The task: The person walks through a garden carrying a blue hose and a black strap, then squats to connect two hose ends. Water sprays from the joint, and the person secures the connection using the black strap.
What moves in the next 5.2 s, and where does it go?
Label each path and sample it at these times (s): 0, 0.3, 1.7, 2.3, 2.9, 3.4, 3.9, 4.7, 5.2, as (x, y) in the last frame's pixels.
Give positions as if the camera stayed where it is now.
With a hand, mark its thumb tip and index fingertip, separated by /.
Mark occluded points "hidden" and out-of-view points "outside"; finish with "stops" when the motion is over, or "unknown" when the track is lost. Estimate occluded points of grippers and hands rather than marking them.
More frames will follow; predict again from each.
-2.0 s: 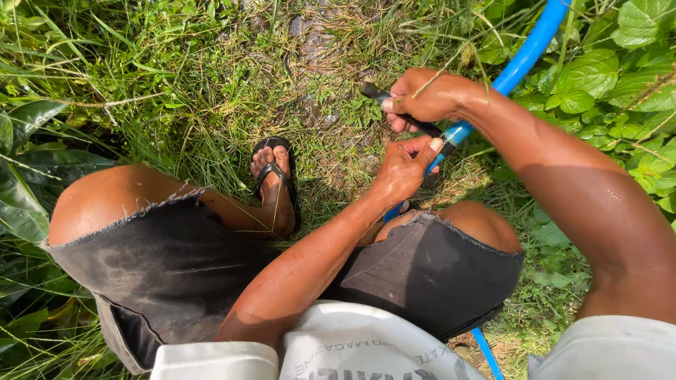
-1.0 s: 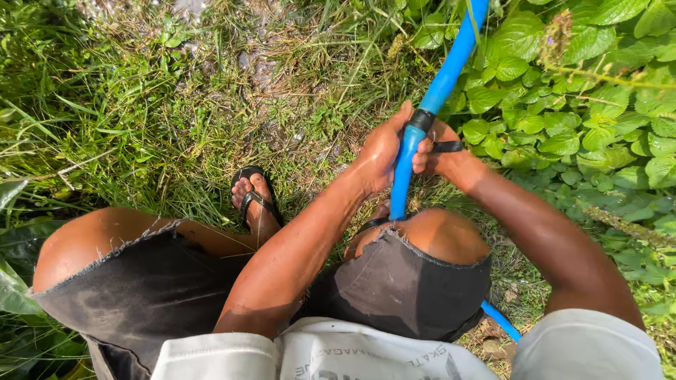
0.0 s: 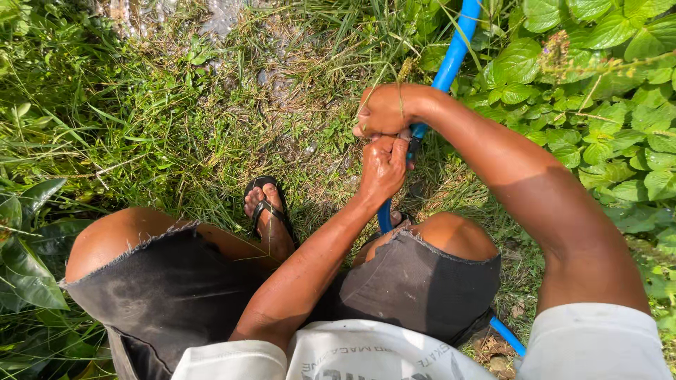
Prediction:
black rubber strap: (413, 146) (421, 119) hidden (405, 147) (421, 127) hidden hidden (416, 149) (396, 141)
blue hose: (419, 130) (411, 128) (398, 154) (404, 110) (417, 142) (403, 169) (402, 145) (409, 164) (403, 122)
left hand: (404, 134)/(405, 154) (399, 131)/(408, 128) (386, 132)/(398, 140) (427, 148)/(411, 145) (402, 135)/(416, 126) (395, 127)/(383, 113) (387, 129)/(372, 133) (428, 171)/(415, 181) (386, 128)/(409, 125)
right hand: (348, 134)/(378, 136) (469, 76)/(462, 85) (358, 140)/(364, 133) (391, 216)/(399, 211) (398, 189)/(392, 183) (390, 133)/(391, 119) (324, 110)/(318, 104) (445, 101)/(436, 101) (399, 82)/(387, 77)

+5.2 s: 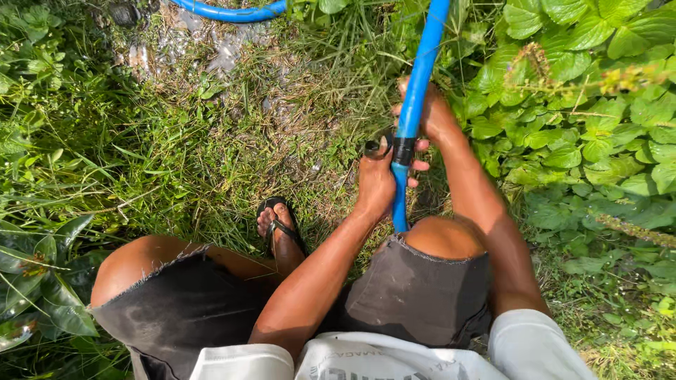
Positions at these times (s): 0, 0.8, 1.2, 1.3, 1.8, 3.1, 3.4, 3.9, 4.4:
black rubber strap: (401, 150) (416, 161) (382, 139) (408, 139) (396, 153) (417, 132) (441, 130) (438, 109) (442, 95)
blue hose: (407, 131) (414, 174) (389, 119) (394, 119) (400, 130) (428, 100) (437, 142) (442, 84) (443, 72)
left hand: (390, 138)/(414, 133) (415, 147)/(425, 154) (392, 130)/(402, 148) (388, 128)/(396, 134) (388, 141)/(385, 139) (421, 123)/(417, 111) (439, 119)/(444, 107) (420, 107)/(442, 90) (421, 104)/(439, 77)
right hand: (398, 93)/(387, 89) (360, 129)/(386, 134) (395, 138)/(424, 149) (434, 148)/(465, 155) (404, 134)/(401, 134) (426, 125)/(426, 122) (430, 138)/(457, 106) (422, 133)/(456, 93) (430, 121)/(458, 82)

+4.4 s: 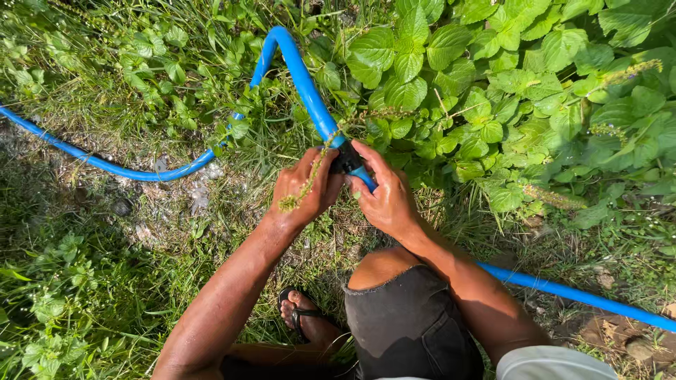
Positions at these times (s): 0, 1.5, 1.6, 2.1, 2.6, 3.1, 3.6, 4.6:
black rubber strap: (348, 158) (332, 172) (334, 172) (335, 165) (337, 164) (334, 164) (335, 171) (364, 161)
blue hose: (337, 142) (317, 158) (318, 157) (321, 153) (326, 149) (324, 151) (323, 158) (352, 147)
left hand: (336, 174)/(333, 151) (320, 185)/(312, 171) (322, 185)/(314, 173) (324, 178)/(303, 175) (328, 177)/(316, 170) (324, 178)/(311, 171) (324, 183)/(323, 177) (325, 186)/(333, 190)
right hand: (354, 180)/(354, 142) (341, 192)/(355, 161) (342, 192)/(357, 161) (342, 182)/(361, 155) (344, 183)/(366, 158) (341, 183)/(365, 161) (341, 186)/(368, 163) (372, 180)/(366, 154)

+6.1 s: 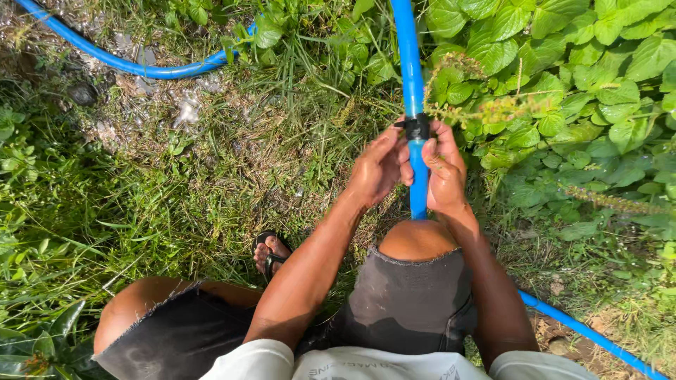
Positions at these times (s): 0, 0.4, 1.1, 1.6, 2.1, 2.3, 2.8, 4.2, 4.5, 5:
black rubber strap: (416, 127) (448, 133) (449, 139) (443, 156) (440, 148) (437, 154) (427, 162) (430, 166) (430, 163) (440, 157)
blue hose: (417, 146) (449, 155) (452, 162) (447, 171) (442, 170) (438, 172) (427, 179) (426, 183) (427, 181) (434, 173)
left hand: (394, 132)/(413, 121) (429, 126)/(452, 118) (443, 130)/(457, 137) (446, 136)/(452, 146) (435, 138)/(448, 146) (428, 138)/(446, 145) (424, 145)/(436, 159) (428, 151)/(431, 163) (430, 147)/(434, 162) (439, 140)/(439, 157)
right hand: (433, 139)/(422, 123) (458, 146)/(459, 135) (470, 151)/(453, 139) (468, 153)/(467, 144) (453, 152)/(447, 141) (448, 157)/(444, 146) (441, 172)/(439, 167) (439, 166)/(446, 155) (437, 173)/(440, 162) (449, 162)/(452, 154)

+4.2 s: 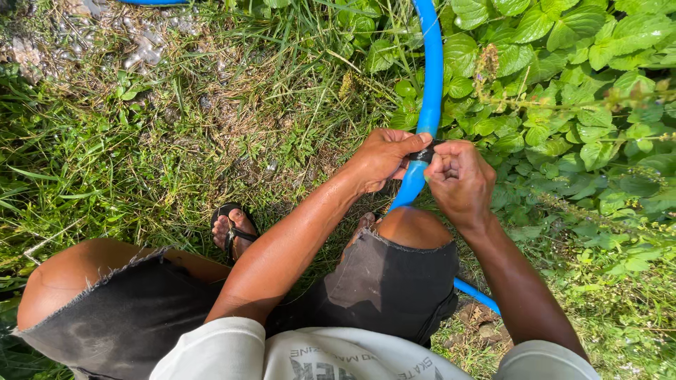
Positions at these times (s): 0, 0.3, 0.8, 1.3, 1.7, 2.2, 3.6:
black rubber strap: (425, 152) (425, 149) (436, 144) (431, 140) (422, 148) (407, 172) (416, 123)
blue hose: (416, 169) (417, 167) (426, 160) (424, 156) (417, 162) (402, 184) (408, 144)
left hand: (425, 136)/(424, 150) (427, 133)/(426, 149) (437, 127)/(433, 144) (435, 122)/(433, 136) (429, 129)/(424, 143) (413, 155)/(412, 164) (413, 119)/(413, 123)
right hand: (436, 153)/(445, 142) (431, 160)/(438, 149) (445, 150)/(450, 142) (447, 149)/(444, 140) (438, 157)/(442, 151) (416, 174)/(421, 172) (425, 119)/(428, 119)

